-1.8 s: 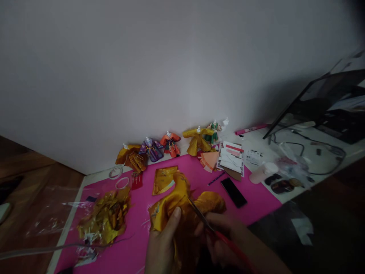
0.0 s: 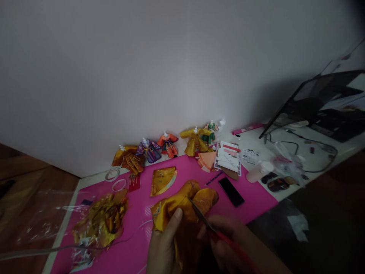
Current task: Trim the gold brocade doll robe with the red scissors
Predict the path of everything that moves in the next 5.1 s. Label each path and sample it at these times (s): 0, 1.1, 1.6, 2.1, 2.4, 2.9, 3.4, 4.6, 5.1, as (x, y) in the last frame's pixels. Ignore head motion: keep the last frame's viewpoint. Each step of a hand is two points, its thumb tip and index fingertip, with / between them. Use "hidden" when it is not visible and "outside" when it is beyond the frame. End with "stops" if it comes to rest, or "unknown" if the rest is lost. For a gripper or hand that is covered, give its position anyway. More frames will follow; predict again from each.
gold brocade fabric: (185, 212) (187, 212) (184, 208) (183, 206) (183, 206) (181, 206) (180, 207) (178, 207) (173, 214)
red-handled scissors: (214, 231) (217, 234) (216, 233) (216, 231) (215, 230) (214, 229) hidden (210, 233) (209, 225)
left hand: (186, 206)/(186, 195) (189, 205)/(186, 193) (187, 209)/(182, 201) (187, 208)/(182, 206) (188, 207)/(180, 199) (185, 207)/(178, 198) (183, 208)/(178, 208) (180, 209)/(175, 206) (166, 191)/(175, 188)
right hand: (206, 251)/(206, 255) (207, 253)/(203, 253) (218, 252)/(201, 256) (213, 254)/(204, 253) (214, 253)/(205, 256) (215, 252)/(202, 255) unknown

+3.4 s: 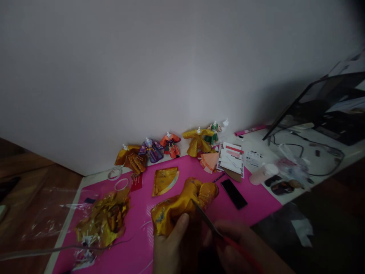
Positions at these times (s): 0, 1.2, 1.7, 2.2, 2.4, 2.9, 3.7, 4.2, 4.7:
gold brocade fabric: (185, 209) (183, 209) (177, 216) (168, 223) (166, 229) (168, 238) (179, 240) (177, 241) (175, 222)
red-handled scissors: hidden (217, 237) (214, 228) (215, 242) (216, 249) (218, 256) (221, 249) (220, 245) (215, 216)
left hand: (188, 210)/(183, 210) (185, 211)/(180, 207) (170, 192)/(178, 189) (165, 196)/(175, 199) (165, 199)/(173, 203) (168, 204)/(174, 209) (173, 251)/(187, 224) (181, 231)/(186, 221) (177, 195)/(186, 200)

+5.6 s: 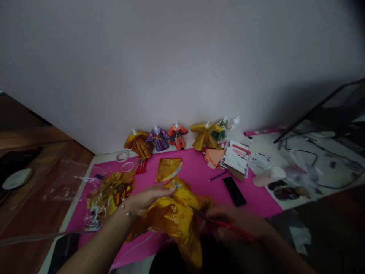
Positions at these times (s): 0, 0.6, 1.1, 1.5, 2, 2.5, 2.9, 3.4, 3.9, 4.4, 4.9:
red-handled scissors: (216, 223) (209, 226) (210, 227) (210, 228) (210, 228) (210, 228) (210, 228) (211, 229) (210, 227) stops
right hand: (214, 242)/(204, 235) (204, 245)/(196, 237) (208, 249)/(197, 243) (208, 252)/(201, 247) (210, 255)/(202, 251) (213, 255)/(206, 252) (212, 255)/(203, 249) (211, 252)/(201, 245) (215, 264)/(203, 259) (208, 254)/(201, 252) (209, 252)/(204, 247)

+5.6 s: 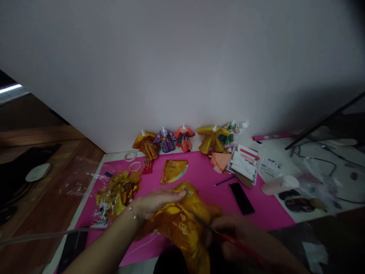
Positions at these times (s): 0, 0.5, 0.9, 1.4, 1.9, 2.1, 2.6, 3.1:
right hand: (219, 262)/(208, 254) (217, 257)/(209, 251) (214, 255)/(208, 250) (216, 257)/(210, 251) (216, 257)/(213, 254) (219, 258)/(217, 257) (216, 254)/(216, 252) (216, 255)/(215, 253)

